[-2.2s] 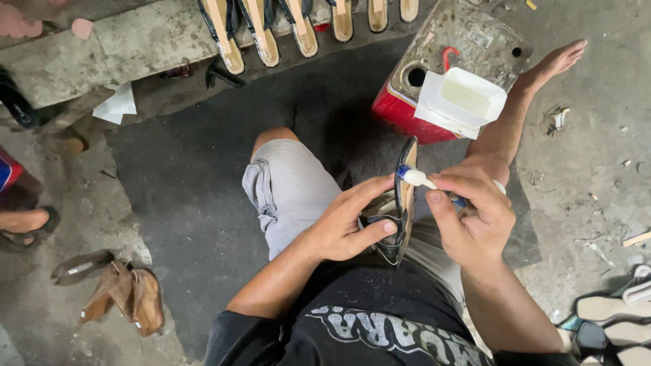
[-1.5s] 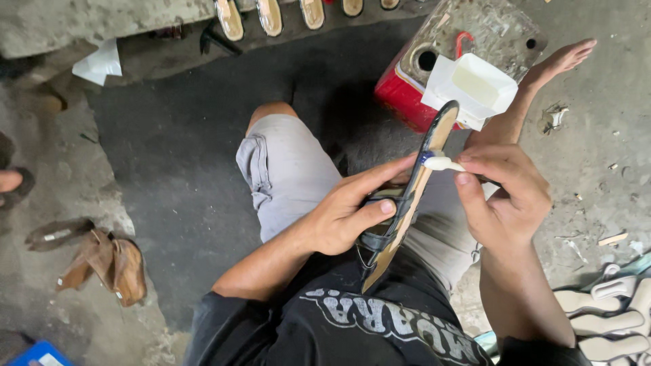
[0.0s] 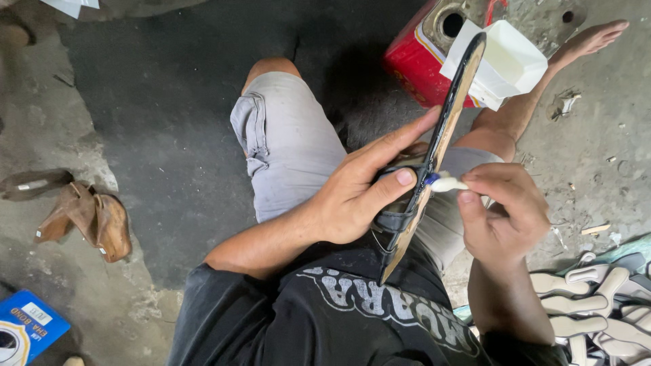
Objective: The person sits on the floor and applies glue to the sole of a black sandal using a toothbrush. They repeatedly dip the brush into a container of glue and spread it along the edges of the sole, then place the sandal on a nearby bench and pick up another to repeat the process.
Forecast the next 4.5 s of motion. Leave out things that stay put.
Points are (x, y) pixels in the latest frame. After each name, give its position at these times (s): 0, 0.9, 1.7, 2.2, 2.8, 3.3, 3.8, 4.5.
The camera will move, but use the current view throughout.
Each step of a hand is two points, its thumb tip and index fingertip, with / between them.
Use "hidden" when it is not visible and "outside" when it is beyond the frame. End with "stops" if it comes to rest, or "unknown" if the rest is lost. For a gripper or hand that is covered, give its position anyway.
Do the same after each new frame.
white and blue toothbrush: (466, 187) (573, 90) (461, 202) (463, 200) (458, 216) (456, 229) (475, 205) (501, 147)
black sandal with tan sole: (427, 168) (419, 152) (446, 145) (448, 143) (446, 135) (442, 136) (437, 119) (426, 157)
left hand: (412, 175)/(424, 117) (384, 142)/(404, 119) (419, 193)/(423, 118) (420, 197)/(428, 118) (422, 190)/(426, 118) (414, 176)/(419, 110) (417, 206)/(414, 123) (432, 213)/(426, 120)
right hand: (463, 187)/(475, 180) (565, 90)/(561, 80) (463, 203)/(466, 193) (465, 204)/(472, 197) (459, 216)/(467, 211) (456, 225)/(464, 215) (473, 208)/(479, 198) (506, 176)/(474, 149)

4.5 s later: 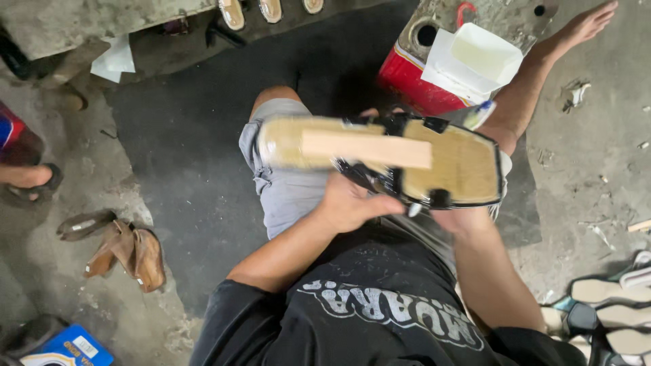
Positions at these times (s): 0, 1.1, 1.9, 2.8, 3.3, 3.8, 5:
white and blue toothbrush: (463, 130) outside (261, 11) (247, 22) (281, 37) (312, 51) outside
black sandal with tan sole: (381, 158) (309, 77) outside outside stops
black sandal with tan sole: hidden hidden hidden hidden hidden (63, 43) (367, 77)
left hand: (400, 208)/(376, 124) (196, 99)/(127, 7) outside outside (3, 99)/outside (123, 110)/(118, 96) (382, 113)/(350, 37)
right hand: (475, 157)/(440, 138) (318, 12)/outside (241, 26)/(266, 28) (234, 29)/(247, 28) (292, 11)/(293, 19) (289, 75)/(304, 68) (509, 5)/outside

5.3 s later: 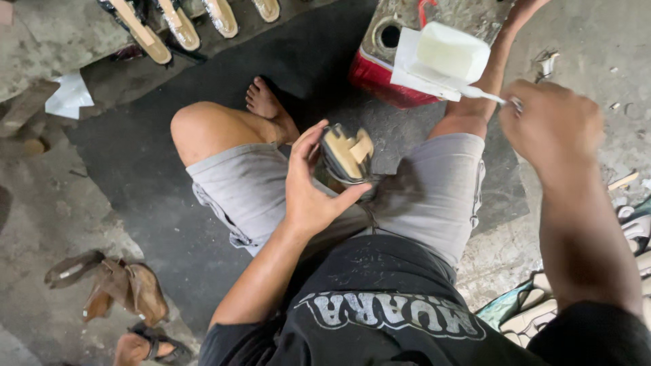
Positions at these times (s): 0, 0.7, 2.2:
white and blue toothbrush: (498, 100) (412, 186) (423, 191)
black sandal with tan sole: (346, 157) (369, 145) (384, 190)
left hand: (367, 187)/(322, 133) (378, 190)/(367, 184) (390, 240)/(368, 159)
right hand: (507, 102)/(507, 97) (414, 189)/(416, 177) (421, 191)/(422, 181)

